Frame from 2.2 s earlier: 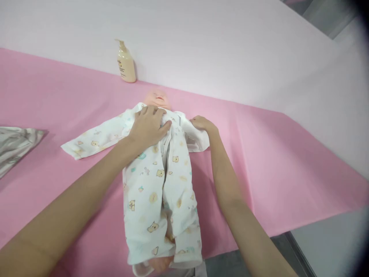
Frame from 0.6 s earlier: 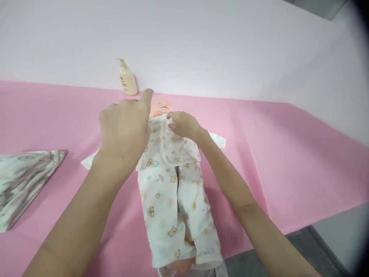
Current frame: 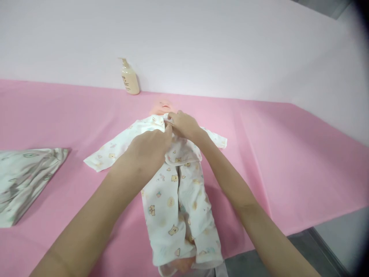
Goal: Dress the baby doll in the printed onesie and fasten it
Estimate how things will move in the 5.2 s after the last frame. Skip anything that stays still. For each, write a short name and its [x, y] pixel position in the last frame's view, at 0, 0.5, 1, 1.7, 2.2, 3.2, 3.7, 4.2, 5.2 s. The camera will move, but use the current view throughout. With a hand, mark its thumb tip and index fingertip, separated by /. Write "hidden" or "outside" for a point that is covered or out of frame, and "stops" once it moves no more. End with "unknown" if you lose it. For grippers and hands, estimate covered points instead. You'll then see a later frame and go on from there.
white printed baby shirt: [170, 142] [168, 142] [166, 144] [167, 143] [166, 145] stops
left hand: [158, 149]/[167, 131] [163, 120]/[163, 118] [158, 118]/[161, 118] [159, 116]/[158, 121] [160, 115]/[164, 115] [161, 116]/[161, 111] [158, 117]/[162, 113] [157, 119]/[161, 117] unknown
right hand: [166, 120]/[169, 123] [171, 120]/[172, 122] [164, 120]/[157, 120] [180, 116]/[175, 110] [167, 114]/[165, 113] [164, 116]/[163, 112] [162, 117]/[161, 111] unknown

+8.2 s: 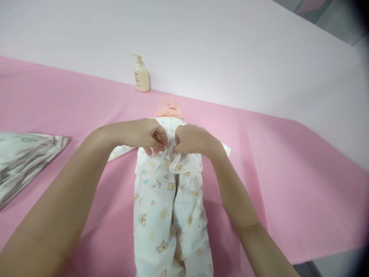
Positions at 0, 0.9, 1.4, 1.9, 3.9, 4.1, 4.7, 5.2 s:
left hand: [162, 152]/[166, 152] [164, 147]/[161, 145] [161, 144]/[164, 133] unknown
right hand: [179, 149]/[180, 148] [171, 139]/[176, 146] [167, 142]/[178, 149] [173, 142]/[173, 150] [167, 150]/[173, 147] [162, 148]/[175, 141] [172, 139]/[171, 140] [169, 141]/[167, 141]

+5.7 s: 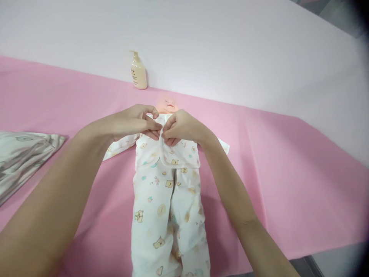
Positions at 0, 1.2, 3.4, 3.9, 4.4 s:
left hand: [160, 130]/[155, 122] [157, 151]/[160, 144] [98, 152]/[86, 155] [164, 114]/[161, 115] [167, 116]/[165, 117]
right hand: [164, 139]/[163, 139] [165, 151]/[160, 142] [230, 150]/[237, 157] [166, 109]/[162, 111] [170, 117]/[167, 120]

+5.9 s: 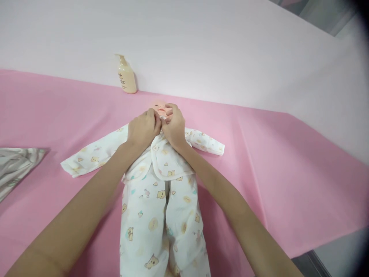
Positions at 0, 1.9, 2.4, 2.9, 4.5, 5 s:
left hand: [158, 118]/[155, 118] [159, 135]/[162, 128] [156, 131]/[164, 128] [157, 125]/[164, 119] [144, 150]/[150, 147] unknown
right hand: [163, 118]/[163, 106] [169, 133]/[162, 134] [169, 134]/[165, 139] [164, 130]/[163, 137] [156, 152]/[163, 154] [156, 150]/[160, 152]

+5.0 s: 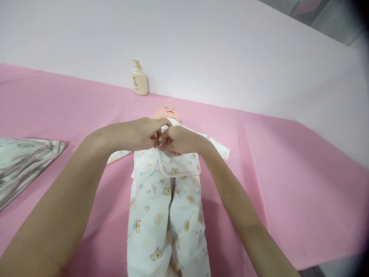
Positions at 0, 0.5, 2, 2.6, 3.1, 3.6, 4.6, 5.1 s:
white printed baby shirt: [166, 154] [167, 149] [127, 145] [127, 146] [129, 148] stops
white printed baby pants: [167, 216] [167, 216] [167, 216] [167, 216] [169, 209] [170, 246] [171, 259] [175, 263]
right hand: [165, 149]/[168, 152] [170, 132]/[168, 128] [211, 135]/[206, 134] [176, 125]/[173, 123] [176, 133]/[173, 131] [173, 166]/[172, 166] [178, 213]/[177, 196] [185, 220]/[182, 217]

